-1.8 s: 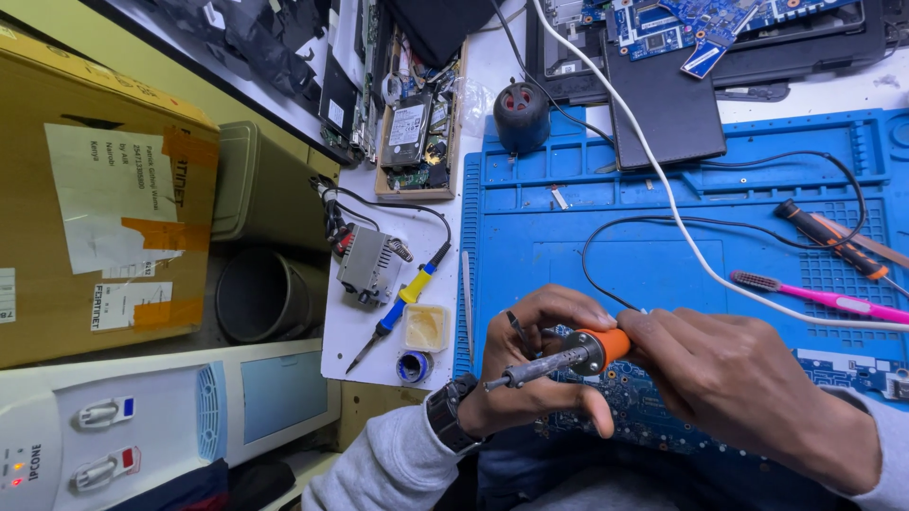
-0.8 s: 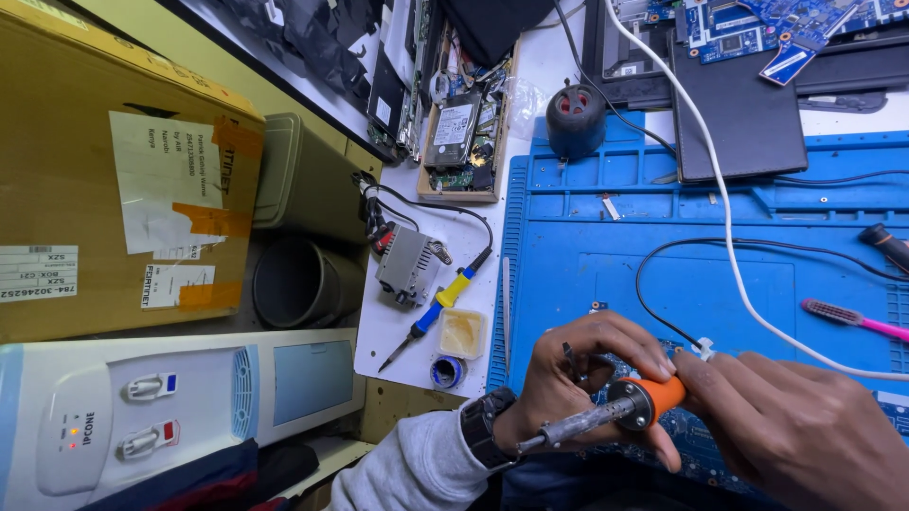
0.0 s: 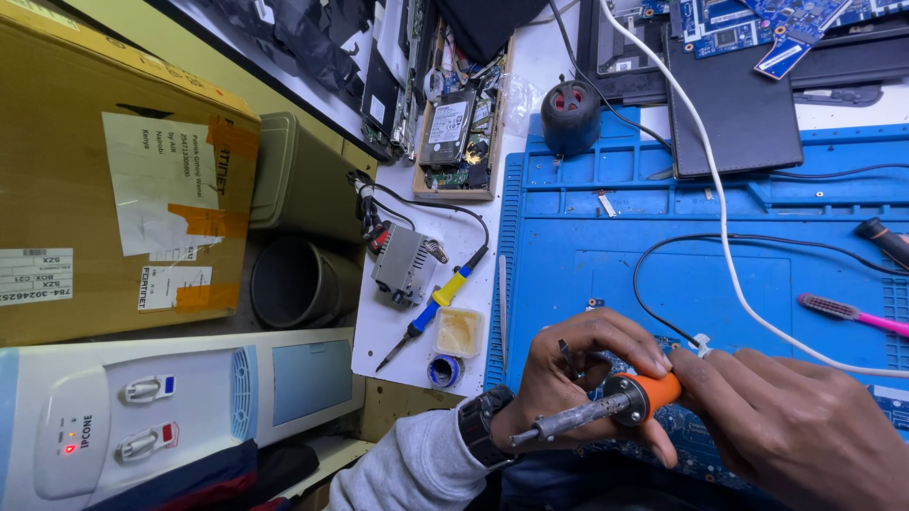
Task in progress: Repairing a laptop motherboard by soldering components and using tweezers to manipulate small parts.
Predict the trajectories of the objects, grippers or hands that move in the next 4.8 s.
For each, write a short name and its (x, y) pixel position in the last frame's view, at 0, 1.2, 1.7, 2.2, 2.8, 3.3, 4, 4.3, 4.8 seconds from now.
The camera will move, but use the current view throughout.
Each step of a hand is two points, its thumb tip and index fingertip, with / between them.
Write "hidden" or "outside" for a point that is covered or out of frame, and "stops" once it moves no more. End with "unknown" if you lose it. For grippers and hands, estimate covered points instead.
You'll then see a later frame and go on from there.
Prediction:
orange-handled soldering iron: (629, 399) (638, 397) (639, 395) (640, 400) (537, 337) (592, 429) (596, 410) (593, 459) (600, 437)
silver tweezers: (503, 309) (503, 309) (503, 309) (503, 309) (503, 309) (503, 309) (503, 309) (503, 309) (498, 270)
dark pointed tweezers: (568, 358) (570, 355) (574, 352) (571, 341) (499, 348) (527, 431) (545, 429) (549, 435) (555, 445)
left hand: (663, 443)/(651, 369) (633, 413)/(654, 367) (637, 411)/(658, 367) (633, 397)/(649, 350) (514, 342)/(570, 353) (579, 443)/(587, 442) (592, 451)/(592, 422) (602, 471)/(602, 416) (608, 496)/(585, 451)

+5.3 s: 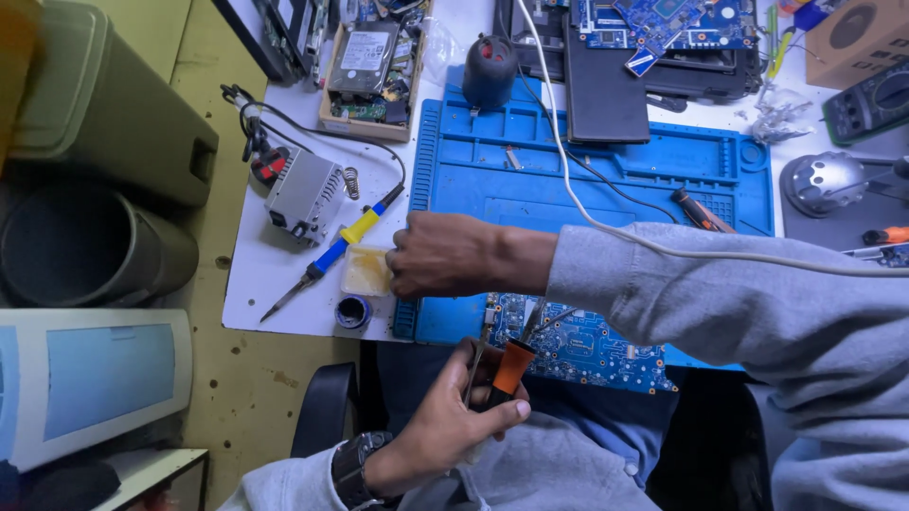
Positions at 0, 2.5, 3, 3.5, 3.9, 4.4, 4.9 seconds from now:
orange-handled soldering iron: (518, 353) hidden hidden (518, 380) (505, 347) stops
silver tweezers: hidden (608, 237) (605, 234) (615, 192) (590, 187) (578, 187) (587, 191)
dark pointed tweezers: (473, 372) hidden hidden (470, 387) (458, 364) stops
right hand: (423, 284)/(413, 276) (588, 257)/(597, 251) (589, 253)/(595, 248) (593, 201)/(598, 189) (573, 182)/(571, 169) (563, 187)/(561, 170) (571, 186)/(567, 175)

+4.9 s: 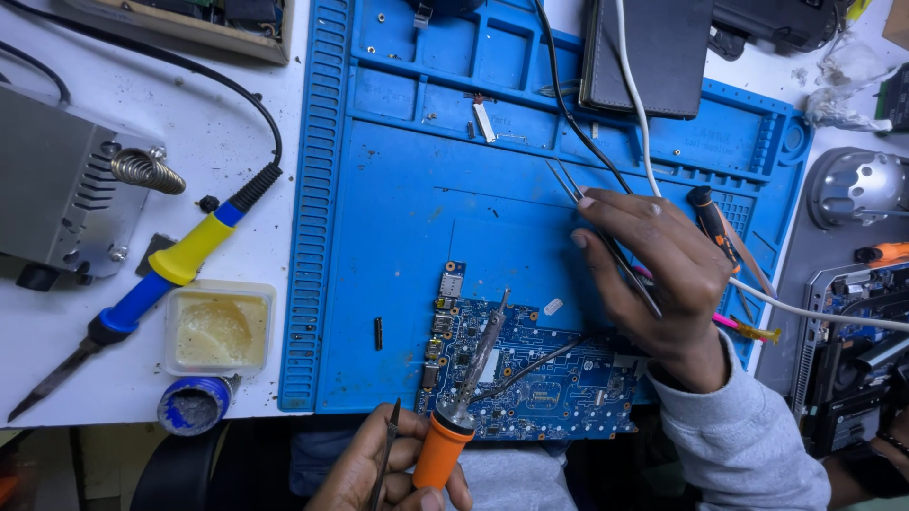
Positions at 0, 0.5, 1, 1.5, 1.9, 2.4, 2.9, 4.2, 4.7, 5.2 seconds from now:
orange-handled soldering iron: (453, 423) (455, 427) (455, 430) (454, 426) (452, 427) (451, 424) (456, 422) (463, 436) (467, 449) (470, 461)
silver tweezers: (608, 240) (632, 216) (631, 214) (641, 224) (636, 218) (642, 230) (659, 200) (639, 310) (625, 306) (620, 310)
dark pointed tweezers: (386, 456) (388, 462) (387, 465) (386, 462) (385, 461) (384, 456) (388, 459) (400, 455) (403, 462) (405, 467)
left hand: (449, 480)/(450, 440) (448, 481)/(451, 442) (450, 483)/(451, 444) (447, 485)/(451, 443) (445, 482)/(449, 445) (445, 481)/(445, 442) (451, 478)/(452, 440) (438, 442)/(459, 439) unknown
right hand: (583, 229)/(582, 212) (613, 207)/(612, 188) (613, 201)/(605, 185) (627, 208)/(619, 193) (630, 200)/(621, 188) (628, 211)/(625, 201) (641, 187)/(631, 172) (617, 312)/(607, 297) (603, 315)/(601, 301) (599, 318)/(593, 304)

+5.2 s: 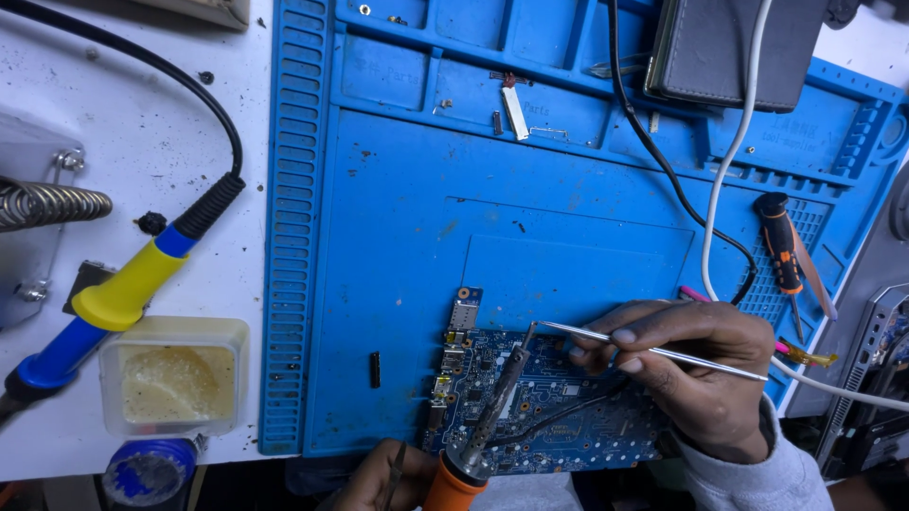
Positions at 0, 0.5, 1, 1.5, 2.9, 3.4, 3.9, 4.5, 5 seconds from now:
orange-handled soldering iron: (463, 470) (465, 470) (465, 471) (466, 473) hidden hidden (451, 473) (434, 448) (431, 462)
silver tweezers: (650, 351) (657, 347) (656, 348) (656, 347) (581, 292) (574, 296) (582, 303) (634, 365) (670, 379)
dark pointed tweezers: (393, 476) (394, 478) (395, 479) (394, 481) hidden hidden (377, 478) (356, 482) outside
right hand: (623, 358)/(617, 339) (626, 354)/(622, 334) (622, 361)/(623, 336) (627, 362)/(626, 338) (590, 339)/(584, 314) (587, 364)/(569, 323) (599, 361)/(574, 328) (631, 378)/(593, 340) (614, 350)/(608, 347)

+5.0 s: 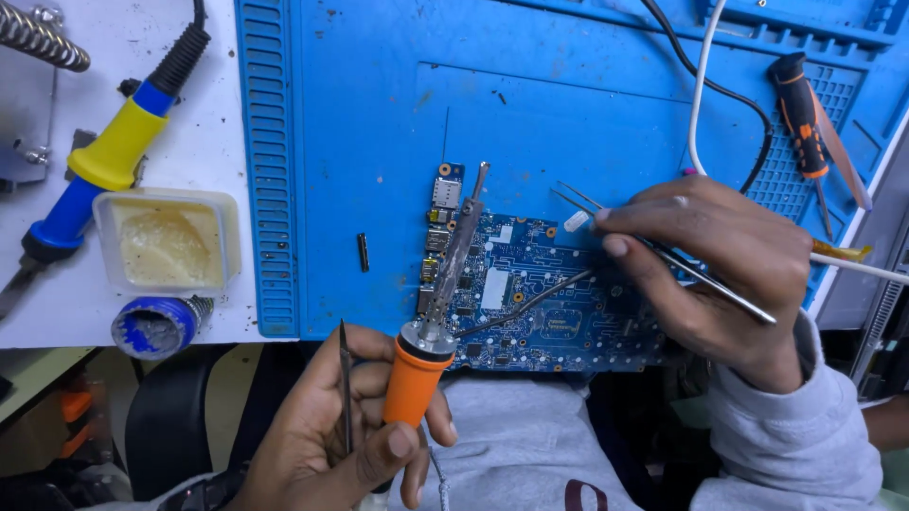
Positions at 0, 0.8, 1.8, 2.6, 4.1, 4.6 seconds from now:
orange-handled soldering iron: (425, 349) (403, 340) (376, 319) (386, 343) (396, 391) (392, 389)
silver tweezers: (665, 254) (607, 432) (617, 321) (623, 361) (604, 286) (662, 346)
dark pointed tweezers: (347, 390) (326, 378) (295, 377) (297, 411) (311, 461) (314, 454)
left hand: (409, 414)/(409, 374) (397, 399)/(396, 364) (357, 401)/(368, 343) (359, 434)/(380, 364) outside/(383, 403) outside/(378, 387)
right hand: (605, 230)/(601, 231) (681, 450)/(626, 424) (602, 365)/(573, 329) (584, 375)/(566, 343) (600, 328)/(577, 302) (620, 344)/(600, 319)

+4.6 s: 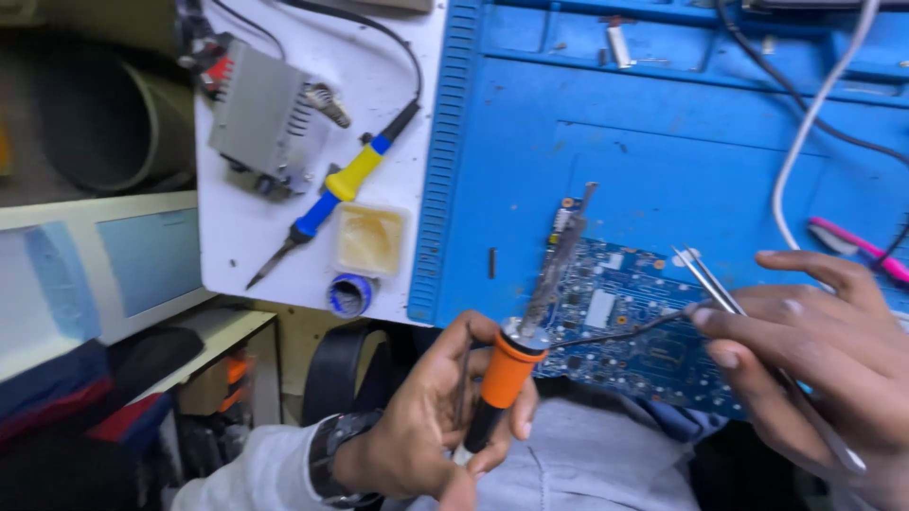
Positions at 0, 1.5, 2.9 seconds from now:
orange-handled soldering iron: (521, 345) (491, 324) (504, 329)
silver tweezers: (764, 355) (695, 380) (772, 257)
dark pointed tweezers: (462, 379) (446, 362) (454, 358)
left hand: (449, 486)/(504, 352) (487, 394)/(489, 339) (502, 398)/(495, 347)
right hand: (721, 349)/(703, 327) (661, 460)/(656, 377) (745, 252)/(756, 217)

